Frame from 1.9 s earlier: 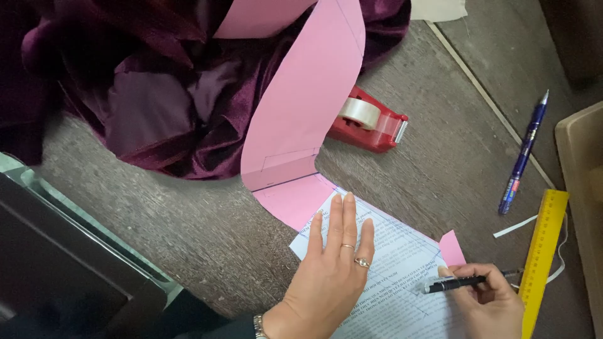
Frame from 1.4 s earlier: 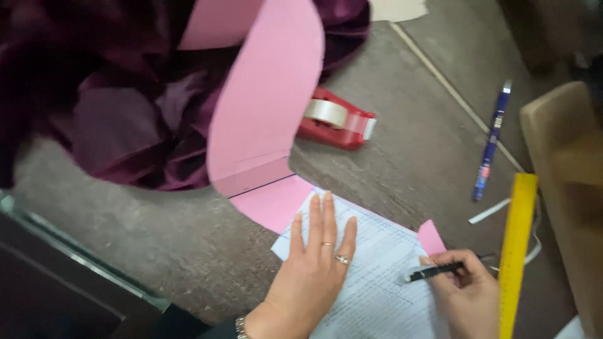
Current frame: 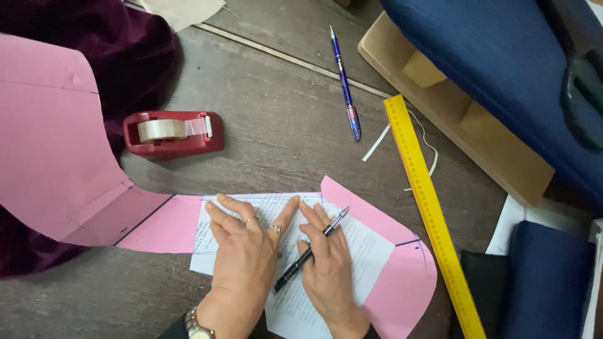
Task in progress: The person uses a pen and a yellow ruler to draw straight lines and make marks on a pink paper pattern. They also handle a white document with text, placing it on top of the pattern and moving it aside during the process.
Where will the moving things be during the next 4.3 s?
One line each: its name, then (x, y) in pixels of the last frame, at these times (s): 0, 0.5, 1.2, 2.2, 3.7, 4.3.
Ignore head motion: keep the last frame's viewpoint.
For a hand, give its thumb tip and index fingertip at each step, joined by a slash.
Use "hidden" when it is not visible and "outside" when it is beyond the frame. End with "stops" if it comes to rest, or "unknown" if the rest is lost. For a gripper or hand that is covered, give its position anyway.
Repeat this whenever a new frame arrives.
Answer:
black pen: (311, 250) (327, 247) (328, 246) (391, 255) (397, 224) (397, 224)
left hand: (266, 229)/(298, 197) (280, 252)/(295, 199) (281, 257)/(310, 220) (290, 268)/(330, 234) (297, 265)/(333, 240) (296, 265)/(333, 240)
right hand: (304, 240)/(300, 230) (315, 241)/(315, 228) (329, 243)/(315, 223) (376, 238)/(365, 223) (361, 216)/(359, 209) (360, 217)/(359, 209)

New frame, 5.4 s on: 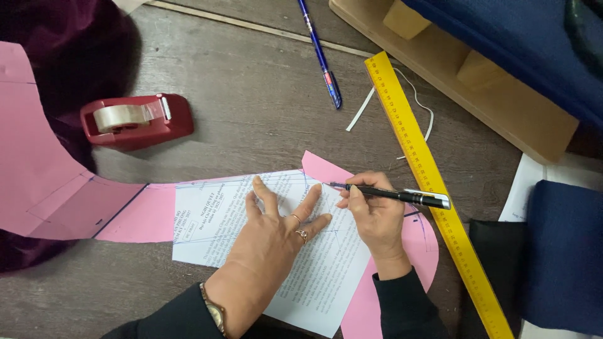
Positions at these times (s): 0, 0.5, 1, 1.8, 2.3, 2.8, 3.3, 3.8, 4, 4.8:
black pen: (390, 194) (390, 194) (389, 194) (388, 195) (365, 234) (345, 239) stops
left hand: (287, 247)/(328, 217) (287, 245)/(328, 218) (290, 247)/(328, 218) (290, 248)/(330, 216) (293, 245)/(329, 216) (292, 246)/(328, 214) (288, 245)/(309, 209) (268, 229)/(272, 204) (255, 231)/(267, 205) (235, 236)/(242, 201)
right hand: (350, 190)/(350, 182) (350, 189)/(349, 183) (350, 188)/(349, 182) (352, 186)/(349, 177) (348, 212)/(339, 197) (330, 224)/(324, 207) (328, 224)/(324, 210) (327, 226)/(325, 212) stops

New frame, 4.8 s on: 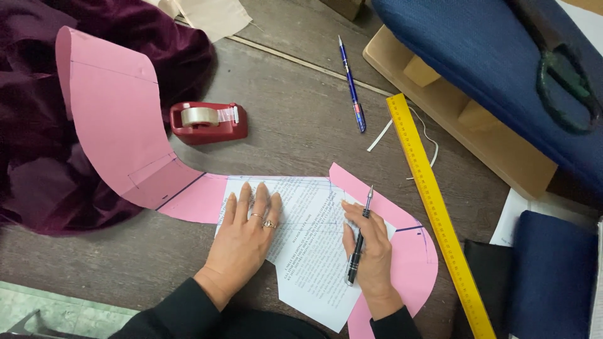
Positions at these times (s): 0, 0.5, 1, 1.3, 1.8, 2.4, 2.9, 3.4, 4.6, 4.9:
black pen: (361, 235) (360, 236) (360, 236) (360, 236) (420, 227) (440, 204) (585, 246) outside (365, 212) (350, 213)
yellow ruler: (437, 216) (437, 216) (437, 216) (437, 216) (437, 216) (442, 219) (555, 184) (477, 150) (323, 190) (322, 188)
left hand: (265, 226)/(275, 196) (270, 224)/(277, 193) (281, 227)/(300, 197) (292, 224)/(324, 204) (284, 214)/(330, 201) (285, 217)/(331, 202) (288, 214)/(330, 199) (286, 215)/(330, 201) (282, 232)/(327, 202) (283, 234)/(325, 201)
right hand: (344, 226)/(345, 214) (344, 226)/(345, 216) (344, 225)/(344, 216) (344, 225)/(345, 216) (402, 213)/(401, 197) (424, 216)/(424, 187) (540, 223)/(569, 223) outside/(597, 244) (362, 212)/(357, 204) (341, 207)/(337, 204)

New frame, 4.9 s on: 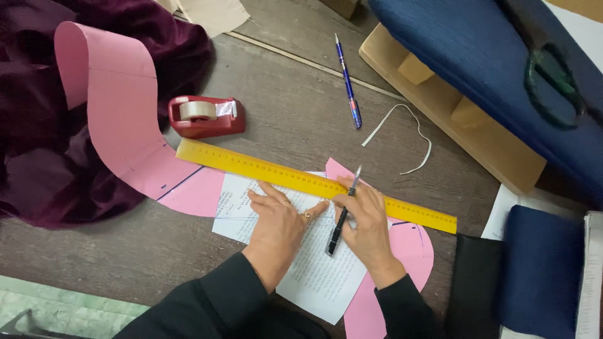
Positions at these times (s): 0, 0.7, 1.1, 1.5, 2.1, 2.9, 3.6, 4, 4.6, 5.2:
left hand: (279, 231)/(321, 199) (280, 221)/(284, 202) (265, 229)/(275, 206) (257, 227)/(268, 205) (262, 225)/(271, 202) (264, 228)/(278, 193) stops
right hand: (336, 205)/(332, 202) (327, 203)/(326, 198) (329, 205)/(326, 202) (329, 206)/(326, 204) (324, 210)/(327, 202) (324, 206)/(331, 199) stops

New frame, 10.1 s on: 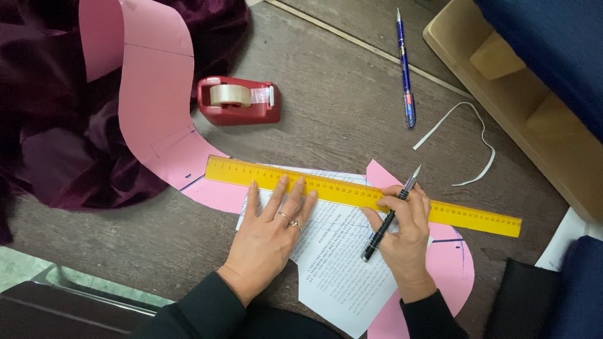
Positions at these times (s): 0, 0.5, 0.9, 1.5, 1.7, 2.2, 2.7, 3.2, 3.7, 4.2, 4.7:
black pen: (392, 214) (391, 213) (399, 213) (432, 165) (429, 163) (421, 154) (416, 153) (349, 150) (306, 128) (295, 124) (310, 132)
left hand: (295, 226)/(314, 191) (313, 225)/(327, 190) (325, 231)/(327, 192) (327, 235)/(332, 197) (327, 239)/(331, 196) (326, 237)/(331, 196) (325, 237)/(330, 196) (326, 232)/(331, 197) (327, 231)/(332, 195) (321, 229)/(334, 193) (323, 225)/(337, 193)
right hand: (366, 207)/(380, 203) (366, 206)/(380, 202) (381, 204)/(387, 193) (403, 161)/(393, 166) (402, 161)/(393, 167) (391, 157)/(384, 163) (385, 156)/(379, 166) (318, 156)/(317, 160) (281, 139)/(285, 147) (272, 136)/(277, 149) (287, 147)/(293, 153)

